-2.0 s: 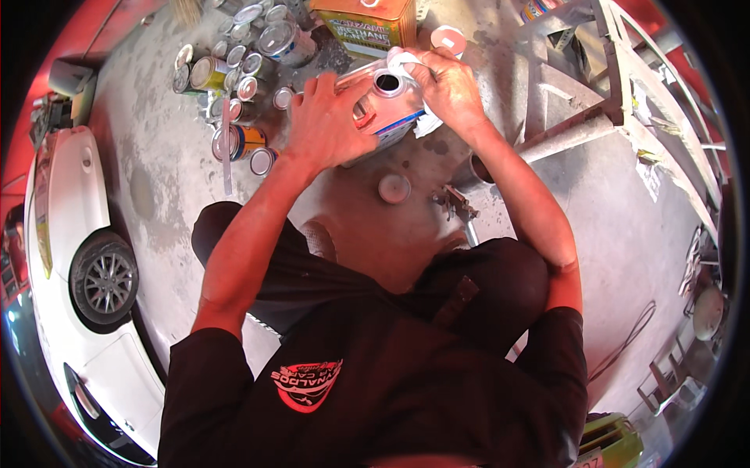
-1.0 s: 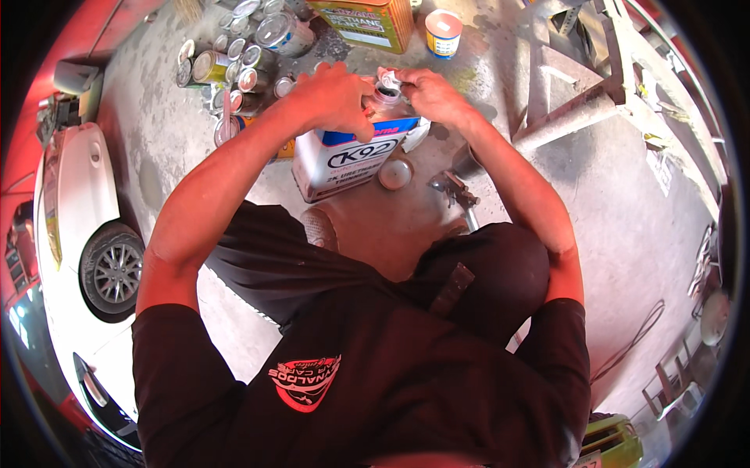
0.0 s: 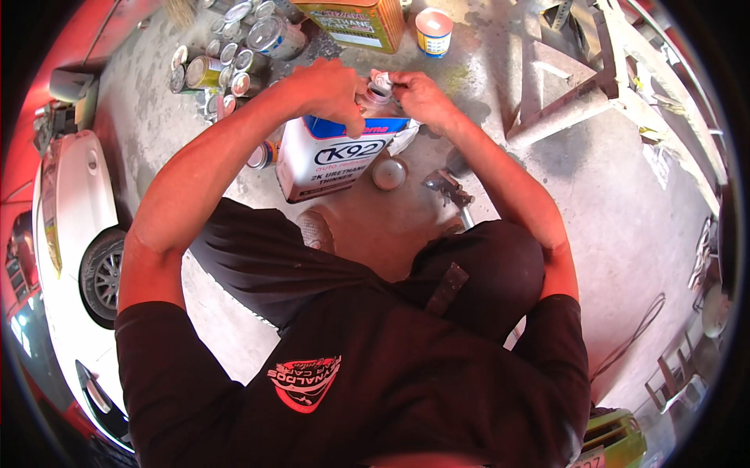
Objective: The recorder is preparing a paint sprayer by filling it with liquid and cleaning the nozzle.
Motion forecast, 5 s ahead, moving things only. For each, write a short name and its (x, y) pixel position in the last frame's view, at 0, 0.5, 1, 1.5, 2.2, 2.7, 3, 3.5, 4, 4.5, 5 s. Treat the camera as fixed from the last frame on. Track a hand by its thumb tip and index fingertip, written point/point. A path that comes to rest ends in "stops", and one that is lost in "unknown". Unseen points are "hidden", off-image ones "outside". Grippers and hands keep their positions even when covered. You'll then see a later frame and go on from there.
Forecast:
K92 thinner can: (336, 145) (357, 100) (360, 87) (342, 89) stops
white rag: (389, 94) (418, 80) (451, 113) (432, 149) (411, 137) (402, 132) (421, 164) (422, 145) (433, 157) (418, 136) (430, 159)
round metal cup lid: (389, 173) (389, 173) (389, 173) (386, 166) (395, 144) (394, 136) (380, 120) (376, 116) (403, 139) (392, 132) (385, 139)
left hand: (345, 131)/(352, 103) (337, 115)/(340, 59) (349, 110)/(337, 59) (398, 185)/(402, 161) (413, 164)/(391, 100) (412, 165)/(385, 95) (403, 152)/(373, 89) (392, 136)/(370, 84) (422, 168)/(386, 87) (390, 137)/(384, 83) (392, 150)/(378, 100)
right hand: (393, 89)/(380, 79) (419, 58)/(415, 48) (460, 83)/(449, 74) (434, 123)/(421, 120) (424, 138)/(408, 122) (412, 134)/(398, 123) (409, 142)/(405, 136) (409, 120)/(408, 117) (406, 113)/(409, 126) (407, 123)/(400, 110) (408, 118)/(405, 126)

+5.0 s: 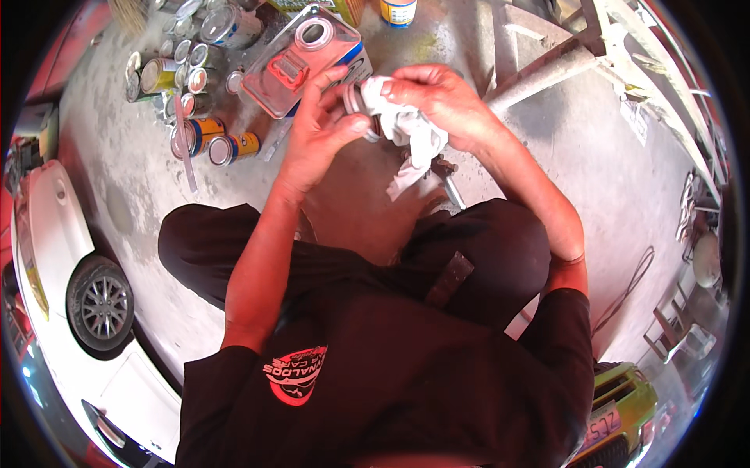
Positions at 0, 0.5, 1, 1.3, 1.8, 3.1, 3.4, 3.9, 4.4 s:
white rag: (410, 129) (556, 149) (604, 182) (535, 154) (507, 144) (473, 194) (471, 161) (469, 169) (474, 167)
round metal cup lid: (360, 111) (354, 157) (350, 170) stops
spray gun with metal cup: (445, 173) (445, 173) (453, 135) (463, 138) (454, 138) (499, 136) (511, 143) (501, 141) (516, 143)
left hand: (368, 123)/(347, 73) (350, 133)/(356, 137) (462, 146)/(441, 100) (456, 151)/(446, 110) (455, 158)/(445, 113) (502, 155)/(497, 102) (431, 143)/(427, 132) (437, 162)/(438, 153) (459, 180)/(464, 170)
right hand: (382, 87)/(379, 96) (595, 137)/(571, 89) (665, 182)/(644, 136) (549, 133)/(537, 123) (509, 133)/(504, 119) (468, 178)/(474, 166) (481, 167)/(491, 157) (477, 171)/(485, 155) (487, 164)/(494, 163)

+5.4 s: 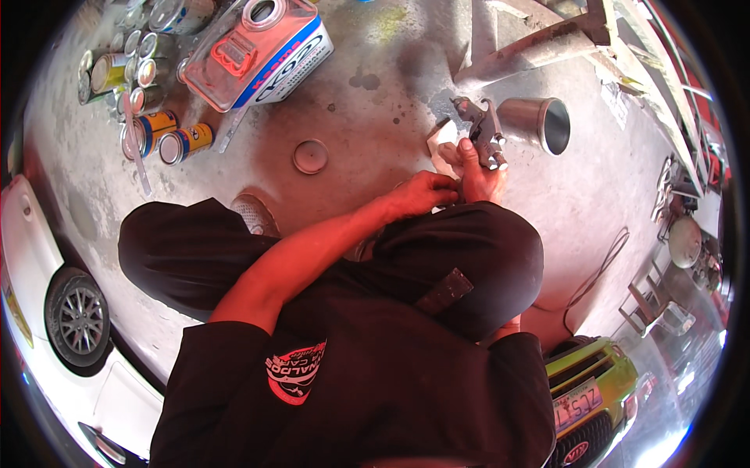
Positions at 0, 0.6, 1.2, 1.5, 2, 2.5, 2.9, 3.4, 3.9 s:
white rag: (444, 147) (441, 144) (442, 146) (442, 147) (442, 148) (442, 144) (445, 142) (432, 187) (512, 168)
spray gun with metal cup: (502, 129) (490, 126) (488, 121) (489, 123) (490, 124) (488, 123) (488, 122) (468, 151) (528, 123)
left hand: (455, 198)/(459, 196) (457, 197)/(460, 194) (454, 196)/(460, 189) (453, 199)/(458, 190) (453, 199)/(460, 190) (451, 195)/(458, 191) (451, 192)/(456, 187) (426, 210)/(428, 209) (437, 197)/(431, 198)
right hand: (464, 140)/(466, 132) (461, 141)/(467, 129) (459, 141)/(463, 135) (460, 139)/(463, 134) (458, 142)/(462, 135) (453, 139)/(456, 134) (449, 138)/(459, 137) (456, 174)/(447, 165) (556, 143)/(519, 126)

